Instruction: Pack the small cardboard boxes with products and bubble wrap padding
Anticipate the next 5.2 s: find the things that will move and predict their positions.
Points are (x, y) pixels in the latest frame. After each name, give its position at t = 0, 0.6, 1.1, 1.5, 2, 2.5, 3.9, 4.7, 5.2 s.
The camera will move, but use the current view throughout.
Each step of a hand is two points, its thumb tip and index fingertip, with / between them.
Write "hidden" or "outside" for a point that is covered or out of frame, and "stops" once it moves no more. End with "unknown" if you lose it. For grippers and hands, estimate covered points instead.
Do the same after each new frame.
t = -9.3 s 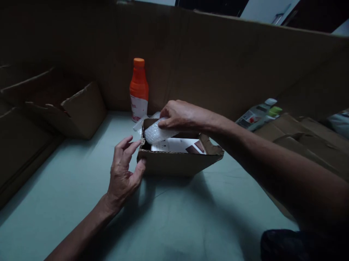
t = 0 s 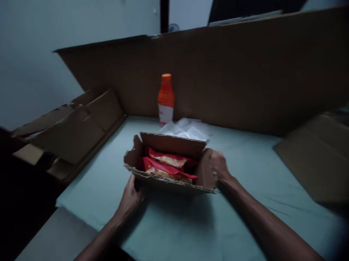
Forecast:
cardboard box with red snack packets: (170, 167) (167, 156) (169, 160) stops
bubble wrap sheet: (186, 148) (186, 148) (208, 201) (217, 232) (214, 244) (214, 237) (205, 245) (216, 238) (189, 153)
left hand: (143, 184)/(139, 175) (151, 173)/(146, 167) (159, 223)/(159, 207) outside/(213, 253) outside outside/(207, 255) (193, 252)/(201, 240) (186, 229)/(198, 211) (148, 176)/(157, 175)
right hand: (194, 154)/(193, 151) (253, 254)/(242, 246) (236, 221)/(234, 219) outside outside outside outside/(214, 252) (234, 244)/(236, 241) (205, 153)/(205, 148)

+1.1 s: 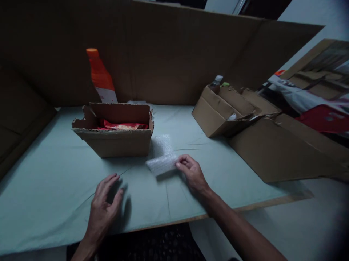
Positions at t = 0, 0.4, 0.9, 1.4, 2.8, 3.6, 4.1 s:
bubble wrap sheet: (162, 159) (168, 176) (166, 184) (167, 181) (161, 188) (165, 179) (134, 122)
left hand: (121, 188)/(119, 177) (154, 201)/(163, 187) (149, 213)/(160, 207) (154, 200)/(161, 192) (152, 195)/(156, 185) (142, 181)/(146, 163) (100, 154)/(107, 148)
right hand: (175, 162)/(175, 162) (177, 206)/(175, 189) (178, 218)/(178, 196) (175, 205)/(172, 195) (167, 198)/(164, 187) (174, 175)/(175, 173) (141, 115)/(140, 111)

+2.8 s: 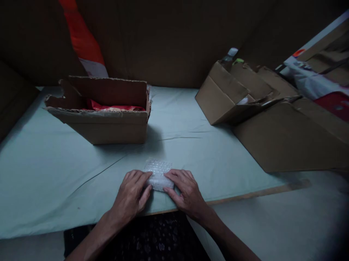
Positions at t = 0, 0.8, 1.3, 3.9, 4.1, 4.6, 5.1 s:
cardboard box with red snack packets: (105, 112) (105, 112) (112, 118) (247, 155) (251, 152) (261, 143) (266, 141)
bubble wrap sheet: (158, 176) (163, 167) (120, 96) (272, 167) (277, 163) (291, 155) (291, 154)
left hand: (148, 184)/(153, 174) (138, 171)/(141, 152) (87, 141)/(94, 134) (194, 157)/(190, 142) (205, 168)/(206, 161) (199, 164)/(198, 157) (240, 154)/(239, 129)
right hand: (164, 187)/(162, 177) (173, 165)/(174, 162) (133, 91)/(132, 85) (256, 179)/(271, 166) unknown

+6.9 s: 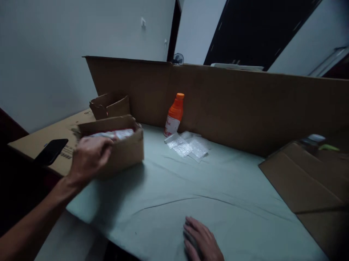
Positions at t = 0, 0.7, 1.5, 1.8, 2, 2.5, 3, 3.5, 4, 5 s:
cardboard box with white and blue snack bags: (113, 146) (178, 189) (174, 165) (173, 158) (184, 164) stops
bubble wrap sheet: (197, 149) (197, 149) (201, 150) (218, 160) (225, 192) (246, 255) outside (214, 250) (212, 254) (212, 250)
left hand: (111, 147)/(112, 145) (149, 202)/(140, 190) unknown
right hand: (190, 237)/(185, 222) (211, 236)/(209, 202) (202, 158)/(201, 156) (229, 166)/(221, 165) (236, 197)/(226, 196) (266, 234)/(251, 235) outside (226, 208)/(222, 201) outside outside

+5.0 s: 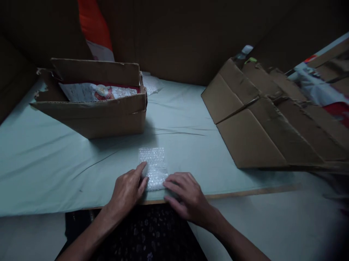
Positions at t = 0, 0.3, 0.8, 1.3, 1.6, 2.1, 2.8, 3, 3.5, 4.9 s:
cardboard box with white and blue snack bags: (95, 102) (95, 102) (95, 102) (95, 102) (100, 96) (99, 98) (151, 100) (186, 120) (208, 103) (217, 94)
cardboard box with red and orange snack packets: (14, 65) (14, 65) (14, 65) (14, 65) (14, 65) (14, 65) hidden hidden hidden outside
bubble wrap sheet: (153, 169) (153, 170) (150, 165) (148, 169) (119, 61) (99, 102) (149, 97) (180, 113) hidden hidden
left hand: (144, 176)/(146, 162) (144, 186)/(150, 173) (138, 176)/(130, 159) (129, 168)/(127, 146) (71, 116)/(69, 98) (69, 119)/(30, 85) (127, 119)/(120, 108) (159, 129)/(156, 116) (189, 112)/(187, 102) outside
right hand: (167, 190)/(162, 182) (163, 181)/(157, 180) (159, 174)/(155, 170) (160, 166)/(156, 165) (137, 72)/(130, 66) (107, 90)/(106, 89) (177, 123)/(176, 118) (205, 144)/(206, 143) (209, 136)/(215, 124) (171, 144)/(169, 136)

